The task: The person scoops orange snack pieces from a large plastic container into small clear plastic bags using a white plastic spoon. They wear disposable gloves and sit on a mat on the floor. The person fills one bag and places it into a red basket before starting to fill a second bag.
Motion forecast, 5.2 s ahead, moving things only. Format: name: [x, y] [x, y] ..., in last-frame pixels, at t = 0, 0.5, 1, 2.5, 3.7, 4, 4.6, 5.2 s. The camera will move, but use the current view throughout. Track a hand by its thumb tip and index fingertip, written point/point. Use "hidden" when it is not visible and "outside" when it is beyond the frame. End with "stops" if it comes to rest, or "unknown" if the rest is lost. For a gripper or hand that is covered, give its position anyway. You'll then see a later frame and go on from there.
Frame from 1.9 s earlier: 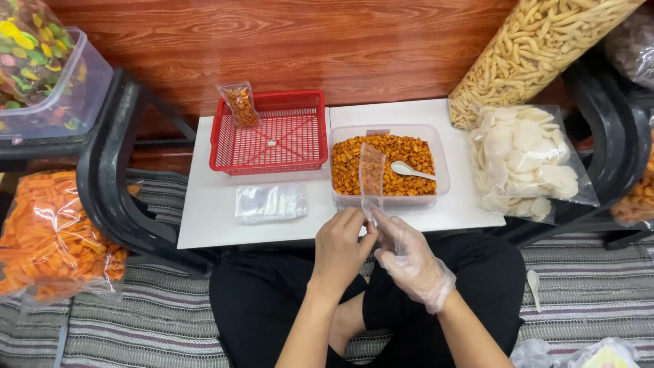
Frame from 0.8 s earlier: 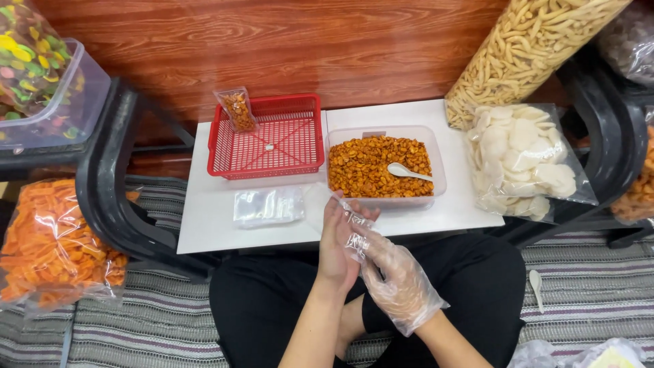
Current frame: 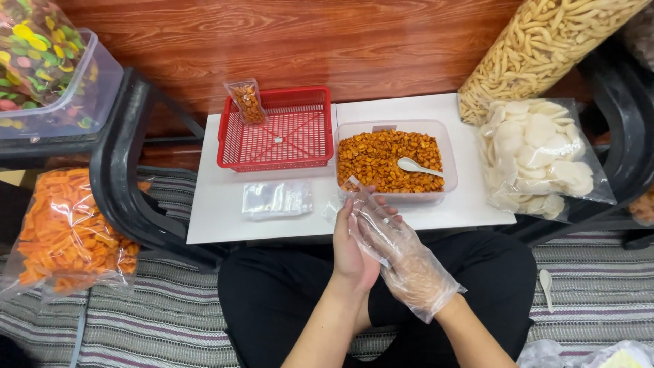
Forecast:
small clear plastic bag: [368, 217] [366, 219] [339, 230] [359, 231] [332, 228] [344, 228] [360, 226] [367, 228]
left hand: [350, 198]/[374, 189] [351, 195]/[370, 191] [344, 210]/[340, 205] [340, 195]/[356, 186] [325, 209]/[331, 198] [335, 202]/[338, 204] [359, 207]/[339, 187] [346, 197]/[354, 182]
right hand: [384, 250]/[351, 216] [371, 266]/[352, 233] [394, 247]/[381, 225] [376, 271]/[347, 228] [392, 250]/[364, 230] [390, 256]/[355, 229] [377, 259]/[353, 225] [372, 259]/[353, 227]

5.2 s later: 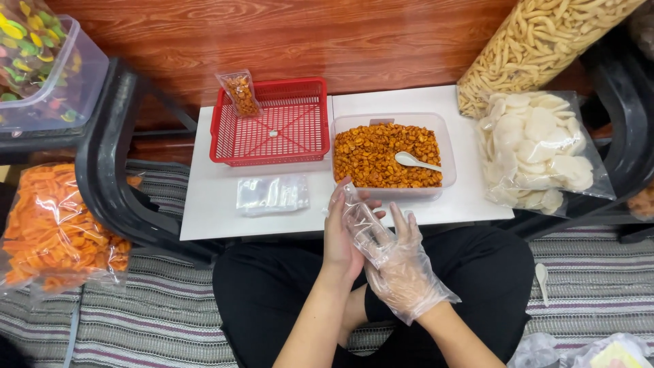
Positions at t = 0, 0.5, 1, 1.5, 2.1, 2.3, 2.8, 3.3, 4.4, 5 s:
small clear plastic bag: [364, 225] [362, 225] [354, 221] [373, 211] [375, 219] [375, 222] [379, 226] [362, 220] [350, 138] [378, 132]
white plastic spoon: [413, 162] [413, 162] [413, 162] [413, 162] [413, 162] [413, 162] [413, 162] [415, 161] [409, 143] [406, 157]
left hand: [342, 193]/[350, 178] [333, 192]/[359, 184] [321, 187]/[336, 193] [402, 245]/[389, 173] [403, 241]/[393, 176] [401, 244]/[391, 198] [387, 237]/[396, 202] [393, 212]/[372, 211] [374, 131]/[355, 123] [396, 127]/[383, 128]
right hand: [368, 256]/[349, 224] [367, 269]/[352, 226] [368, 242]/[357, 233] [385, 218]/[383, 224] [394, 228]/[382, 225] [397, 219]/[389, 216] [387, 227]/[383, 235] [427, 163]/[422, 159] [419, 141]/[425, 154] [410, 154]/[411, 155]

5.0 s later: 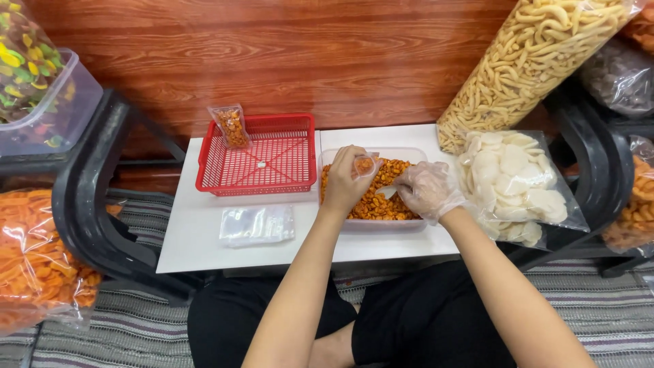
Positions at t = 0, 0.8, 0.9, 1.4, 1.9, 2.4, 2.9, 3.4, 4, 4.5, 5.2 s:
small clear plastic bag: [364, 166] [365, 168] [364, 167] [361, 168] [339, 161] [350, 163] [353, 164] [354, 168] [346, 163] [350, 165] [356, 163]
white plastic spoon: [391, 190] [403, 165] [397, 161] [371, 159] [395, 190] [393, 196] [397, 174] [378, 157] [400, 142] [392, 185] [397, 178]
left hand: [381, 161]/[368, 162] [379, 165]/[372, 163] [378, 167]/[373, 161] [377, 165]/[370, 160] [357, 150]/[349, 148] [374, 159]/[358, 154] [374, 159]/[361, 148] [383, 170]/[360, 155] [368, 157]/[354, 144] [377, 162]/[359, 156] [379, 163]/[366, 154]
right hand: [396, 188]/[396, 189] [417, 165]/[411, 161] [406, 158]/[404, 155] [389, 153]/[394, 159] [405, 188]/[402, 187] [398, 194]/[397, 193] [405, 175]/[404, 170] [386, 149]/[389, 142] [419, 149]/[410, 144] [402, 184]/[397, 184] [407, 178]/[402, 174]

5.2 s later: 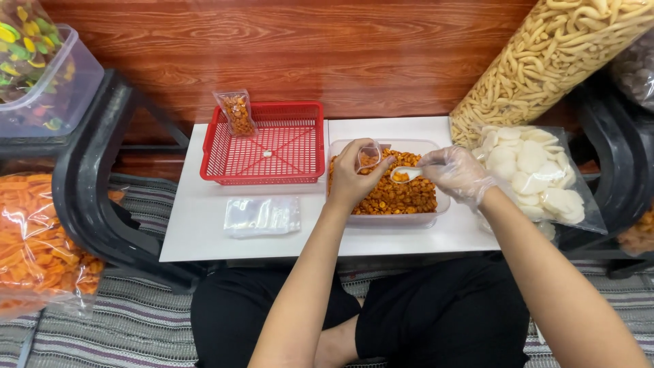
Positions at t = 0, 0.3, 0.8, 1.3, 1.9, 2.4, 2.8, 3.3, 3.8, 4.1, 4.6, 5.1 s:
small clear plastic bag: [369, 156] [371, 159] [370, 163] [360, 160] [361, 154] [364, 151] [377, 154] [355, 150] [348, 155] [348, 156] [347, 157] [357, 159]
white plastic spoon: [411, 173] [411, 139] [378, 150] [414, 166] [402, 190] [409, 178] [405, 144] [426, 168] [407, 195] [407, 198] [403, 199] [405, 191]
left hand: [394, 157]/[380, 147] [395, 158]/[382, 147] [393, 160]/[382, 147] [377, 150]/[367, 146] [376, 151]/[367, 142] [375, 152]/[373, 140] [395, 157]/[386, 149] [378, 150]/[368, 140] [379, 160]/[360, 141] [378, 156]/[360, 147] [380, 161]/[360, 148] [378, 158]/[367, 150]
right hand: [421, 172]/[416, 168] [429, 140]/[422, 130] [390, 142]/[389, 147] [419, 163]/[424, 166] [410, 184]/[405, 185] [421, 175]/[418, 171] [416, 142]/[413, 135] [438, 162]/[434, 164] [416, 194]/[413, 198] [415, 196]/[414, 199] [413, 198]/[408, 200] [414, 192]/[409, 193]

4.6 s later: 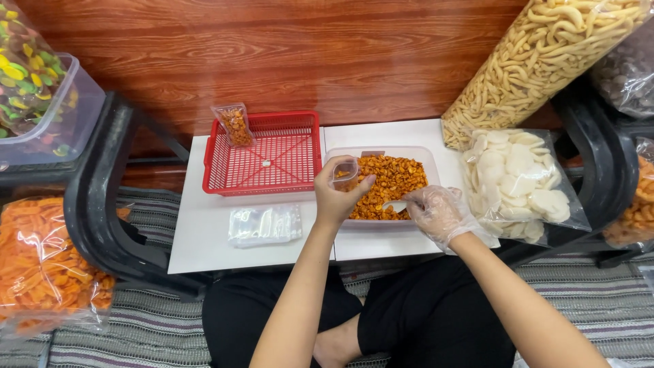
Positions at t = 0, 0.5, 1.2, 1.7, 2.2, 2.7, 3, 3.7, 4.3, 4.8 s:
small clear plastic bag: [344, 172] [354, 172] [362, 168] [350, 174] [355, 174] [365, 170] [377, 172] [346, 171] stops
white plastic spoon: [400, 205] [401, 198] [402, 145] [392, 186] [404, 197] [411, 165] [396, 153] [409, 184] [418, 200] [414, 189]
left hand: [376, 175]/[357, 163] [375, 171]/[364, 164] [382, 172]/[376, 161] [369, 171]/[362, 166] [372, 172]/[366, 167] [377, 175]/[376, 162] [389, 179]/[391, 165] [364, 174]/[360, 163] [364, 177]/[359, 167] [367, 178]/[362, 168]
right hand: [409, 204]/[404, 206] [410, 199]/[405, 199] [422, 149]/[414, 144] [401, 183]/[397, 191] [410, 193]/[404, 198] [425, 162]/[416, 160] [411, 152]/[403, 148] [417, 183]/[414, 190] [419, 203]/[419, 209] [421, 191]/[419, 188]

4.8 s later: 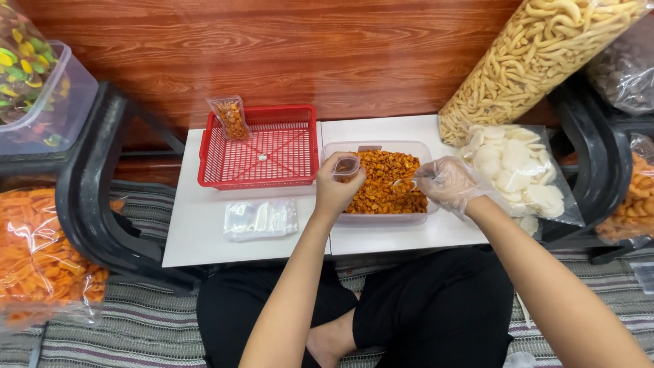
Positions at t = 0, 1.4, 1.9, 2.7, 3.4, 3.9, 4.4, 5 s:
small clear plastic bag: [345, 168] [376, 168] [338, 162] [349, 164] [375, 169] [360, 163] [354, 164] [366, 167]
white plastic spoon: [411, 183] [397, 152] [395, 187] [408, 172] [390, 152] [414, 141] [404, 198] [409, 169]
left hand: [364, 171]/[359, 161] [391, 178]/[390, 159] [364, 161]/[354, 153] [372, 164]/[362, 157] [390, 175]/[389, 164] [378, 167]/[375, 158] [371, 161]/[365, 153] [388, 168]/[380, 162]
right hand: [418, 185]/[416, 182] [401, 151]/[398, 146] [406, 186]/[403, 188] [415, 177]/[415, 171] [407, 149]/[405, 154] [424, 146]/[424, 142] [409, 198]/[409, 196] [418, 169]/[415, 162]

